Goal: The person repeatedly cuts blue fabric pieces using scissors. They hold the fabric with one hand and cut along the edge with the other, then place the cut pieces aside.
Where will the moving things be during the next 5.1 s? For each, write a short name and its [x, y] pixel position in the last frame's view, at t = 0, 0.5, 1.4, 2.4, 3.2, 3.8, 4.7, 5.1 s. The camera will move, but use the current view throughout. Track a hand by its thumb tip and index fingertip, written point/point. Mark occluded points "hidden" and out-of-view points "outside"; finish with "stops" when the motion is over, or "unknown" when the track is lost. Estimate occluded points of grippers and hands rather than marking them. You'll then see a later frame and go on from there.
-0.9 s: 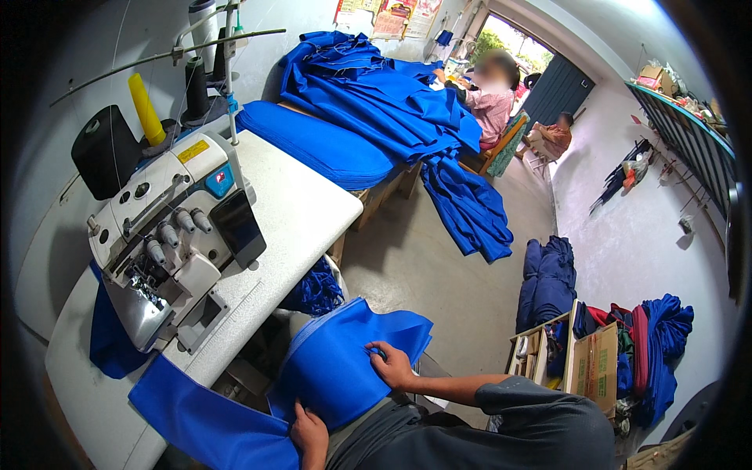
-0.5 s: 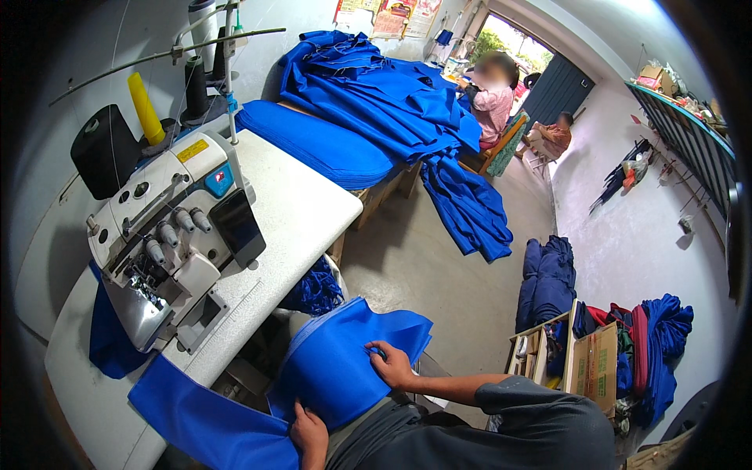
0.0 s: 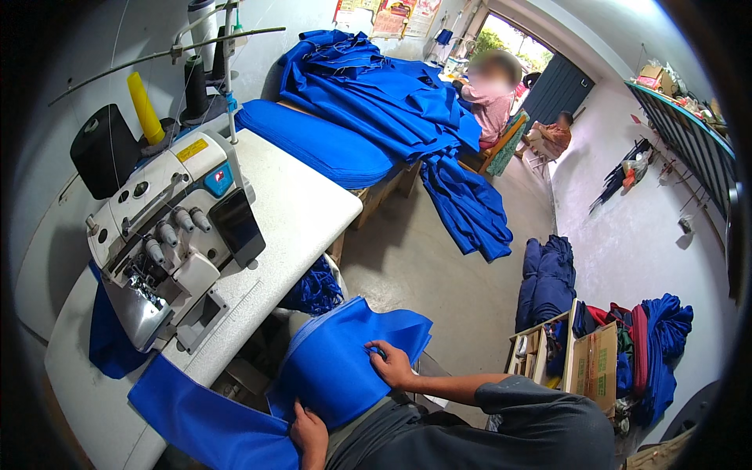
long blue fabric piece: [211, 425] [212, 426] [212, 426] [212, 426] [211, 425] [211, 427] [187, 445] [174, 450]
left hand: [307, 410]/[298, 401] [307, 411]/[297, 401] [306, 410]/[296, 400] [307, 410]/[297, 399] [307, 410]/[297, 401] [307, 411]/[297, 401] [274, 432]/[266, 421] [248, 440]/[232, 416]
right hand: [371, 355]/[368, 344] [372, 355]/[369, 345] [371, 354]/[368, 343] [372, 354]/[369, 345] [371, 355]/[368, 345] [374, 353]/[370, 344] [393, 281]/[393, 282] [298, 416]/[267, 396]

